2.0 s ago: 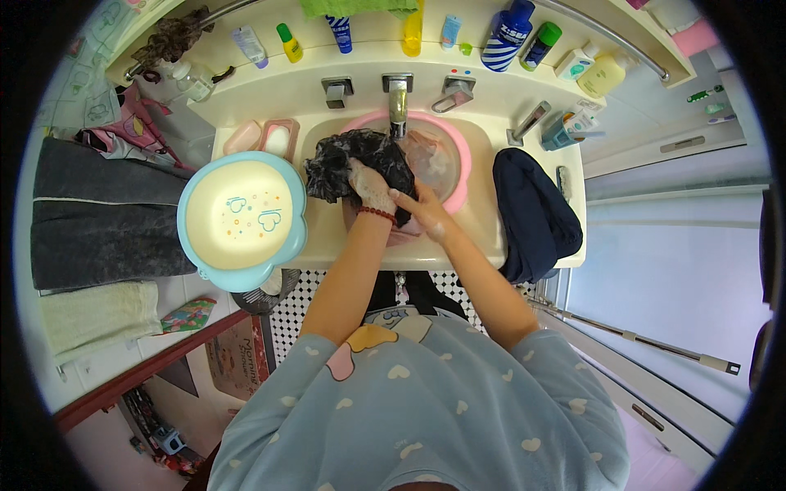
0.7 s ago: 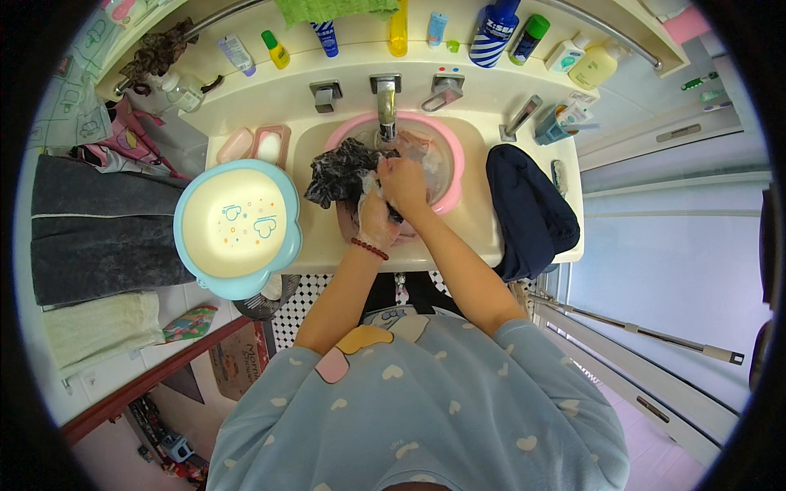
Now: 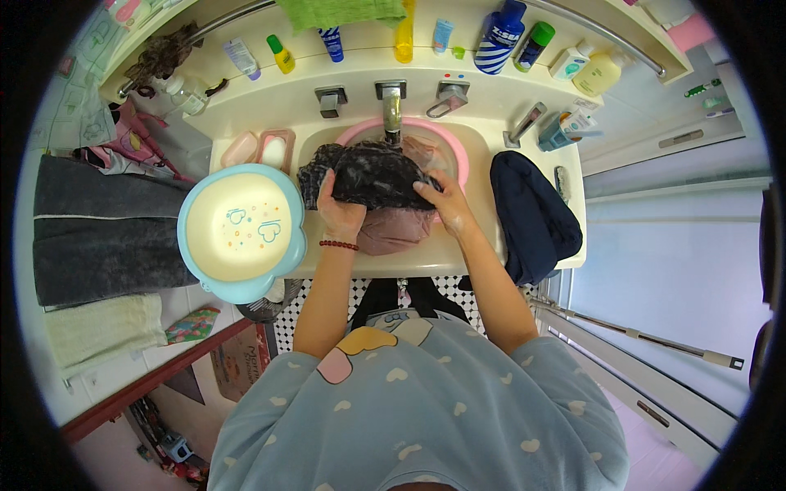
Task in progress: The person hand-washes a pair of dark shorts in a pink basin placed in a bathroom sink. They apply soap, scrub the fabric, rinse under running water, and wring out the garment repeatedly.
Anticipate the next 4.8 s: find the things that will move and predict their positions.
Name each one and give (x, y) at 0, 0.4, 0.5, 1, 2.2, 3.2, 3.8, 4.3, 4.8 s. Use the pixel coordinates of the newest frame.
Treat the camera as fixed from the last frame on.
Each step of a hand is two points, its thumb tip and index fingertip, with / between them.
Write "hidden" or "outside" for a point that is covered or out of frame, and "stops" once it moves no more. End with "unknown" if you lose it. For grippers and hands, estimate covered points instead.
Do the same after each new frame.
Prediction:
black soapy shorts: (368, 176) (354, 180) (351, 178) (358, 172) (358, 187) (399, 192) (393, 183) (388, 194) (376, 176)
left hand: (331, 168)/(348, 154) (382, 181)/(404, 174) (378, 179)/(401, 175) (379, 175)/(398, 171) (374, 179)/(389, 170) (357, 189)/(381, 177) (359, 163)/(375, 154) (331, 169)/(345, 161) (361, 163)/(379, 162)
right hand: (416, 182)/(417, 180) (379, 176)/(384, 176) (386, 165)/(391, 172) (371, 190)/(376, 195) (377, 178)/(388, 179) (349, 208)/(361, 196) (419, 173)/(419, 156) (428, 186)/(423, 170) (356, 207)/(367, 205)

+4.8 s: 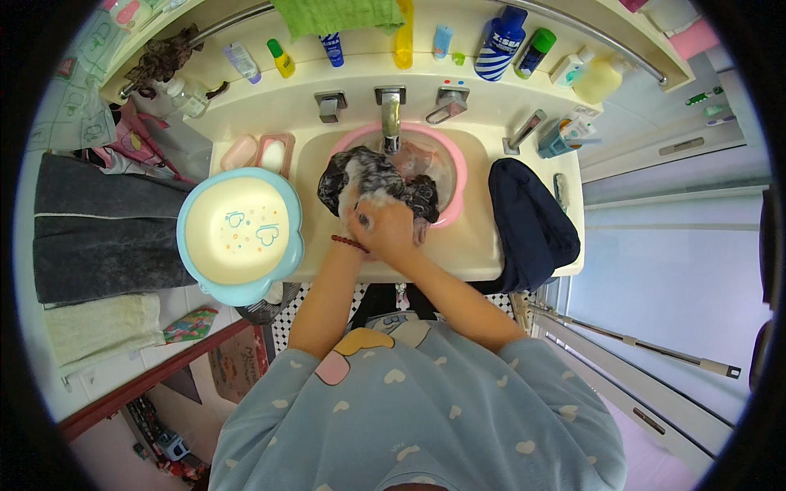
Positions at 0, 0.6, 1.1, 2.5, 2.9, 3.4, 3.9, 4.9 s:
black soapy shorts: (375, 182) (384, 190) (363, 169) (351, 185) (356, 172) (364, 190) (374, 198) (380, 192)
left hand: (360, 169)/(378, 168) (366, 183)/(371, 170) (343, 183)/(368, 182) (322, 164)/(347, 156) (344, 178)/(364, 174) (352, 185)/(372, 174) (355, 176)/(378, 169) (309, 168)/(325, 159)
right hand: (354, 212)/(365, 210) (403, 177)/(414, 173) (402, 183)/(402, 159) (367, 222)/(365, 207) (348, 211)/(361, 205) (386, 193)/(374, 170) (391, 232)/(378, 223) (412, 201)/(414, 165)

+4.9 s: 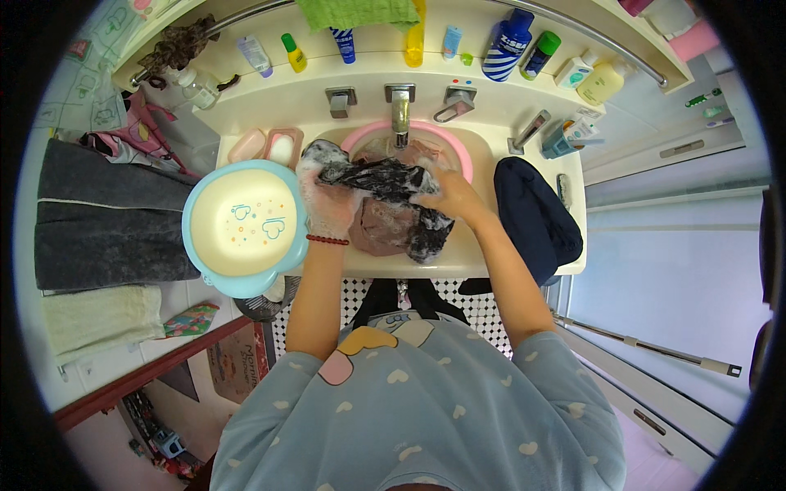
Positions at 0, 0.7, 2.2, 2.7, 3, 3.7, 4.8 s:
black soapy shorts: (387, 187) (388, 186) (391, 175) (380, 196) (395, 192) (404, 195) (407, 186)
left hand: (317, 161)/(333, 152) (339, 166)/(352, 159) (316, 162)/(346, 148) (347, 173)/(371, 168) (359, 169)/(379, 165) (377, 180)/(393, 169) (376, 181)/(391, 169)
right hand: (417, 196)/(420, 161) (402, 215)/(416, 164) (453, 192)/(466, 163) (408, 206)/(412, 179) (399, 209)/(422, 166) (383, 185)/(395, 167) (440, 191)/(430, 200)

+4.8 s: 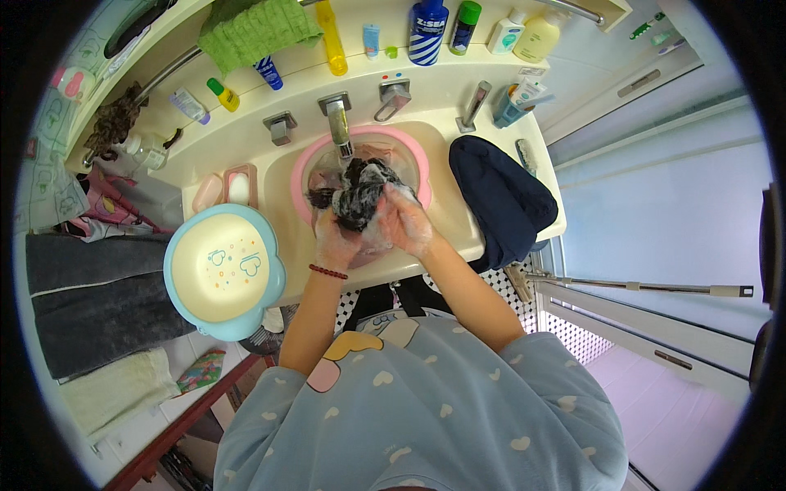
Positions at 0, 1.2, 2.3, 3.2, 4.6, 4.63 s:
black soapy shorts: (361, 194) (449, 173) (477, 157) stops
dusty pink garment: (371, 239) (371, 239) (371, 239) (342, 203) (342, 196) (341, 196)
navy blue garment: (501, 200) (529, 204) (532, 196) stops
left hand: (332, 196)/(344, 181) (423, 168)/(434, 159) (451, 189)/(453, 163) (310, 189)/(314, 182) (332, 184)/(350, 188) (331, 185)/(351, 186)
right hand: (395, 191)/(387, 203) (543, 207)/(545, 198) (522, 224)/(536, 195) (372, 198)/(372, 182) (387, 171)/(381, 166) (388, 171)/(382, 165)

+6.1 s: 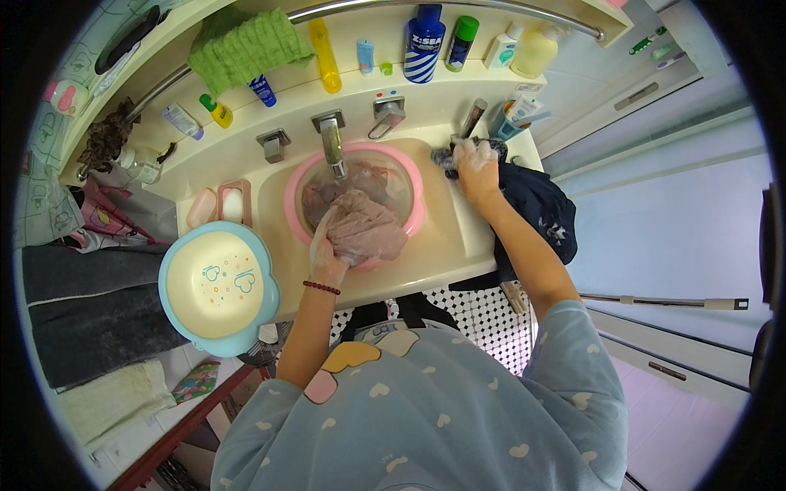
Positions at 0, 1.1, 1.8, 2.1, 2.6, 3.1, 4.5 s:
black soapy shorts: (467, 156) (443, 158) stops
dusty pink garment: (360, 221) (357, 203) (351, 208) (362, 215) (353, 210) stops
left hand: (333, 211)/(347, 202) (357, 210)/(368, 205) (349, 200)/(367, 193) (326, 203)/(336, 193) (361, 214)/(375, 209) (365, 217)/(372, 201) (384, 230)/(384, 219)
right hand: (463, 163)/(462, 153) (342, 215)/(356, 203) (340, 217)/(357, 199) (385, 191)/(384, 190) (353, 207)/(370, 198) (367, 192)/(383, 189) (365, 197)/(373, 210)

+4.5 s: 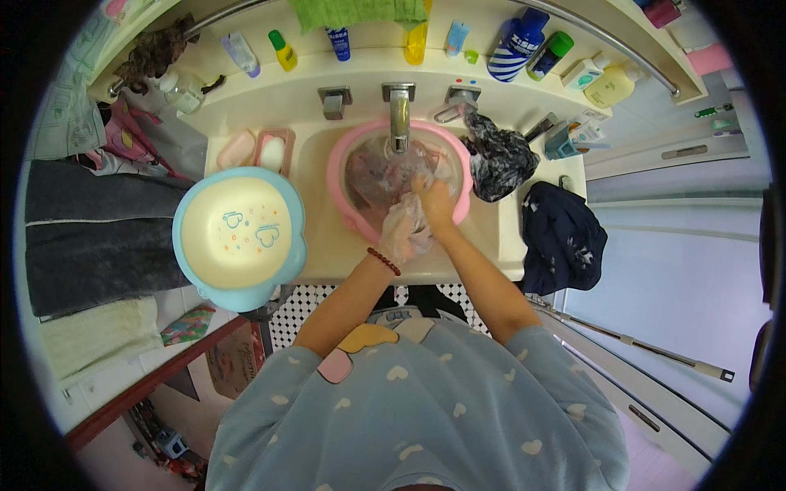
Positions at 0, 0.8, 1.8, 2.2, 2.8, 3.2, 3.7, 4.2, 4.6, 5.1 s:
left hand: (425, 215)/(427, 203) (407, 190)/(423, 185) (407, 191)/(420, 186) (406, 192)/(420, 192) (388, 186)/(401, 180) (400, 190)/(405, 185) (406, 201)/(416, 198) (376, 177)/(392, 170) (375, 183)/(392, 182) (420, 210)/(417, 191)
right hand: (413, 178)/(417, 192) (400, 182)/(411, 194) (406, 177)/(412, 177) (404, 172)/(415, 184) (387, 221)/(398, 217) (399, 199)/(414, 196) (393, 210)/(411, 198) (444, 194)/(430, 195) (435, 189)/(432, 193) (383, 230)/(401, 218)

